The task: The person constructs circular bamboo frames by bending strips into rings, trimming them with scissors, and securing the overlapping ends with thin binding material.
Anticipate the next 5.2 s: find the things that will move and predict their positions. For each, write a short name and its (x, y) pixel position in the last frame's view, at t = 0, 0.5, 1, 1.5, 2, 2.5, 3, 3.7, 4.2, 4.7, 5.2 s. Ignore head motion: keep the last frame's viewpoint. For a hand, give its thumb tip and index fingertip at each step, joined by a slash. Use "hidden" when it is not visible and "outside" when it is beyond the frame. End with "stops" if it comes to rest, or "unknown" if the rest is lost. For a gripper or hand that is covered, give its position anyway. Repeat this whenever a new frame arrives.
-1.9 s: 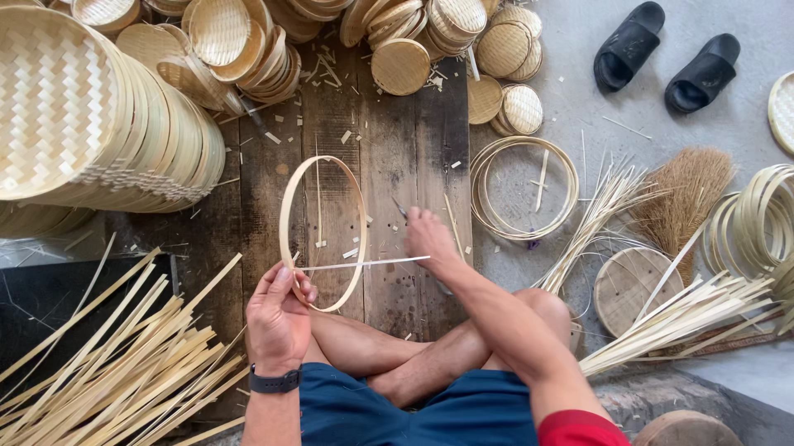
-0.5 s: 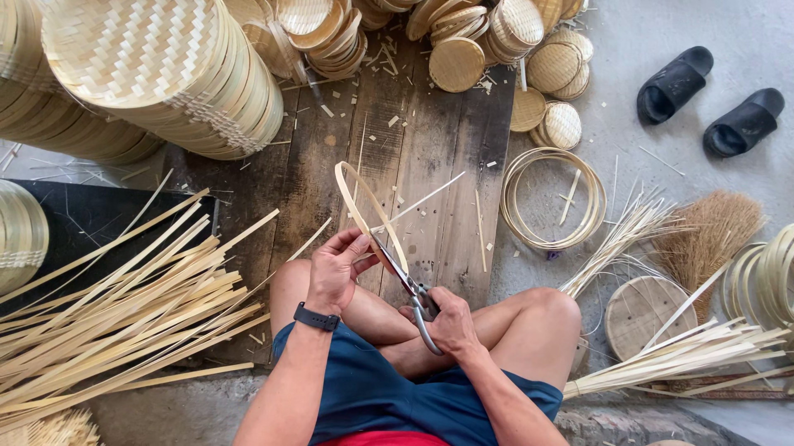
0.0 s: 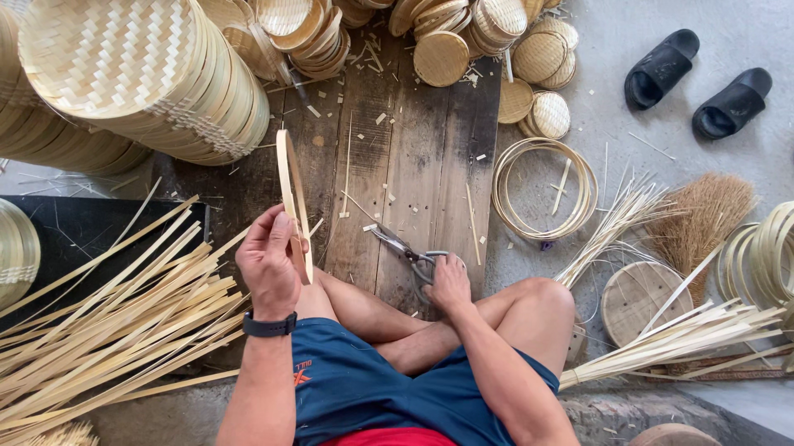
bamboo ring: (294, 206) (425, 314) (437, 333) (538, 185) hidden hidden hidden hidden hidden hidden hidden
metal scissors: (411, 255) (407, 271) stops
thin binding strip: (360, 207) (360, 207) (360, 207) (360, 207) (406, 206) (453, 206) (607, 213) (304, 280) (312, 304) (320, 328) (313, 299)
flat bamboo strip: hidden hidden hidden hidden (288, 232) (307, 270) (374, 278) (281, 304) (285, 301) (287, 303) (302, 302)
left hand: (280, 218)/(285, 208) (389, 232)/(402, 241) (397, 213)/(386, 259) (224, 315)/(216, 300) (241, 289)/(236, 276) (302, 277)/(299, 272) (176, 339)/(166, 339) (237, 268)/(256, 267) (309, 267)/(301, 279) (312, 272)/(302, 285) (296, 276)/(305, 288)
right hand: (424, 285)/(439, 259) (399, 251)/(402, 233) (402, 253)/(404, 249) (489, 215)/(498, 208) (348, 201)/(352, 196) (431, 216)/(428, 203) (575, 215)/(601, 203) (331, 264)/(298, 259) (339, 284)/(301, 282) (334, 289)/(313, 280) (334, 299)/(351, 255)

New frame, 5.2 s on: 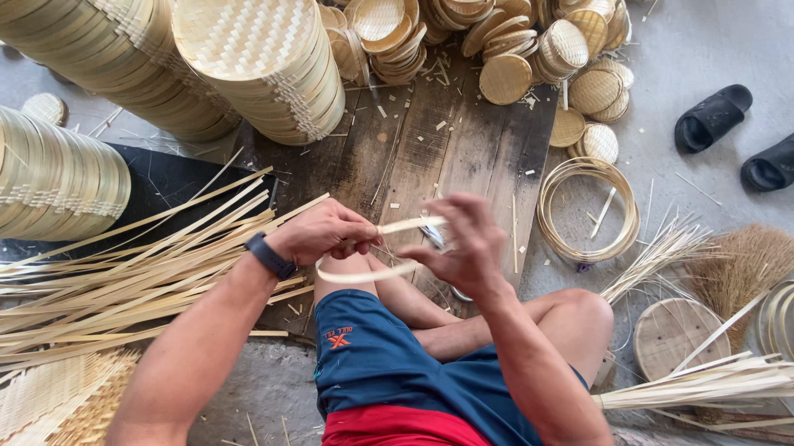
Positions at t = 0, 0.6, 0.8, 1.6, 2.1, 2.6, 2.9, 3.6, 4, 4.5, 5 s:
thin binding strip: (386, 251) (416, 248) (416, 246) (431, 252) (420, 248) (414, 244) (411, 242) hidden hidden hidden hidden
flat bamboo strip: (378, 250) (417, 206) (431, 215) (438, 217) (464, 242) (481, 249) (478, 248) (516, 263) (448, 212) (505, 286) (447, 346)
left hand: (373, 230)/(377, 244) (395, 236)/(405, 238) (393, 241)/(402, 248) (416, 243)/(419, 248) (428, 267)/(437, 262) (431, 283)/(436, 291) (429, 277)/(441, 275) (457, 278)/(460, 290) (446, 254)/(460, 241) (451, 259)/(450, 243) (436, 260)/(440, 253)
right hand: (412, 248)/(434, 210) (430, 254)/(425, 258) (432, 255)/(430, 256) (445, 273)/(438, 274) (432, 244)/(437, 252) (447, 268)/(447, 267) (451, 245)/(439, 254) (466, 242)/(457, 253) (447, 269)/(450, 263) (458, 251)/(445, 244) (451, 245)/(451, 244)

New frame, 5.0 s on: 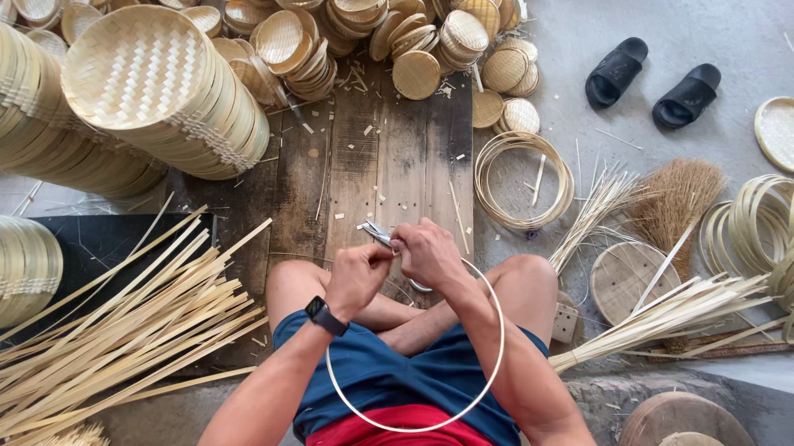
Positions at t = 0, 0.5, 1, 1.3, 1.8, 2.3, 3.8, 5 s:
flat bamboo strip: (416, 339) (308, 277) (319, 292) (308, 302) (324, 309) (328, 313) (311, 302) (384, 267)
left hand: (388, 259)/(390, 252) (380, 247)/(389, 246) (390, 254)/(397, 255) (384, 243)/(394, 261) (386, 245)/(391, 261) (389, 244)/(393, 263) (375, 237)/(384, 255) (370, 284)/(374, 269)
right hand: (397, 241)/(397, 240) (417, 249)/(406, 242) (407, 253)/(405, 254) (400, 259)/(401, 259) (400, 266)/(400, 263) (402, 265)/(402, 264) (389, 264)/(390, 259) (390, 273)/(390, 287)

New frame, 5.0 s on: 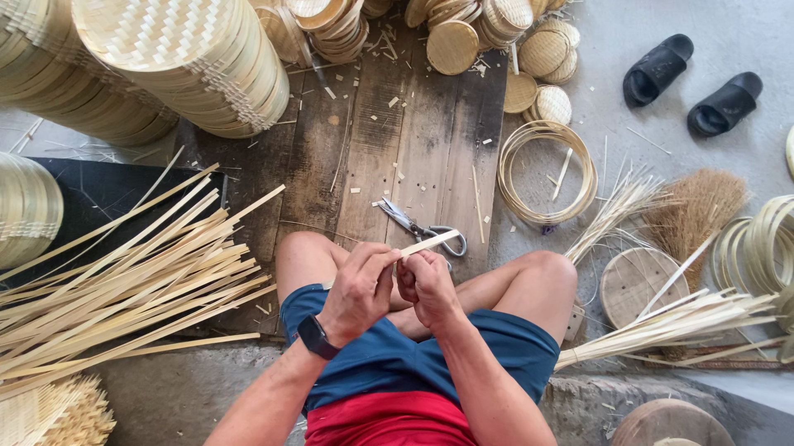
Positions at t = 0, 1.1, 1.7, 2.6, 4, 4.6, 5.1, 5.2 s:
metal scissors: (418, 230) (418, 230) (422, 227) (408, 251) hidden (444, 224) stops
flat bamboo strip: (403, 253) (409, 243) (351, 178) (372, 189) outside (457, 375) (440, 291) (451, 255)
left hand: (389, 270)/(396, 255) (390, 229)/(386, 229) (300, 185)/(309, 183) (352, 207)/(355, 202) (406, 299)/(417, 369) (432, 266)/(423, 294) (410, 211)/(412, 232) (386, 210)/(384, 202)
right hand: (406, 259)/(405, 273) (424, 258)/(422, 262) (439, 256)/(447, 240) (399, 278)/(421, 265) (421, 379)/(412, 367) (448, 293)/(471, 284) (492, 228)/(486, 234) (521, 216)/(507, 224)

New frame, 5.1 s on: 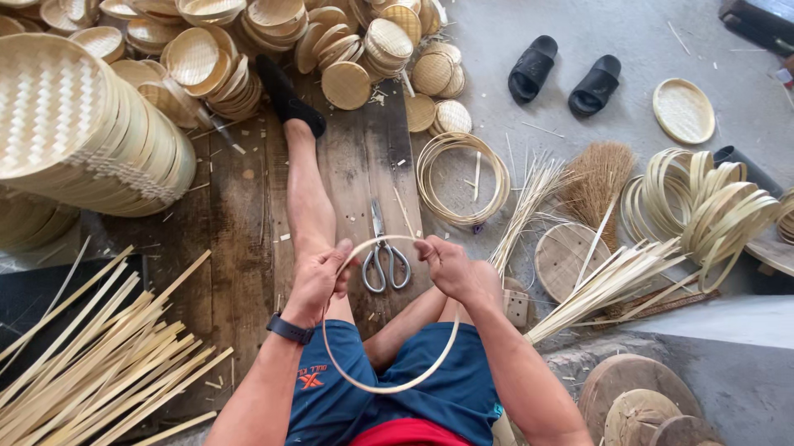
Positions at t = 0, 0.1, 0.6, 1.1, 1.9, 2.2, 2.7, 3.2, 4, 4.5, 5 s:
flat bamboo strip: (391, 313) (399, 276) hidden hidden hidden hidden hidden hidden hidden hidden hidden
flat bamboo strip: hidden hidden hidden (166, 374) (398, 289) (339, 330) (309, 309) (290, 306) (328, 288) (329, 231) (340, 249)
left hand: (344, 246)/(353, 265) (320, 251)/(320, 243) (204, 407)/(193, 386) (189, 353)/(182, 350) (169, 371)/(166, 365) (85, 330)/(96, 321) (312, 264)/(313, 283) (306, 275)/(304, 287) (283, 277)/(303, 280) (252, 259)/(270, 264) (267, 278)/(286, 280)
right hand: (422, 242)/(422, 248) (451, 224)/(443, 233) (461, 241)/(460, 241) (449, 245)/(449, 243) (579, 212)/(589, 206) (512, 191)/(518, 175) (348, 278)/(320, 276) (331, 275)/(314, 273) (352, 259)/(375, 248) (513, 209)/(518, 207) (531, 271)/(532, 268)

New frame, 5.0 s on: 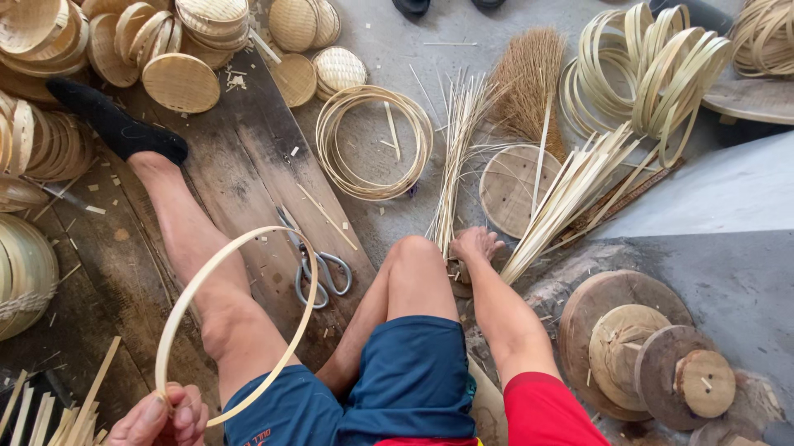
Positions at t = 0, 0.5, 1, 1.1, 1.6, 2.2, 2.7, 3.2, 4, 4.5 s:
flat bamboo strip: (236, 325) (229, 327) (222, 307) (222, 313) (223, 323) (258, 307) outside (213, 328) (230, 322) (259, 302)
long thin binding strip: hidden hidden (373, 356) (346, 350) (366, 393) (357, 347) (38, 365) (169, 315) (208, 305) (257, 444)
left hand: (155, 405)/(181, 393) (153, 411)/(177, 401) (213, 381)/(228, 369) (223, 380)/(238, 369) (232, 382)/(242, 373) (251, 364)/(264, 365) outside (244, 356)/(248, 342) (241, 376)/(245, 356) (227, 358)/(244, 358)
right hand: (456, 241)/(458, 236) (452, 237)/(455, 241) (273, 375)/(259, 344) (255, 373)/(251, 367) (250, 365)/(252, 366) (226, 332)/(239, 325) (341, 246)/(343, 242) (220, 358)/(215, 349) (243, 343)/(250, 345) (274, 361)/(280, 365)

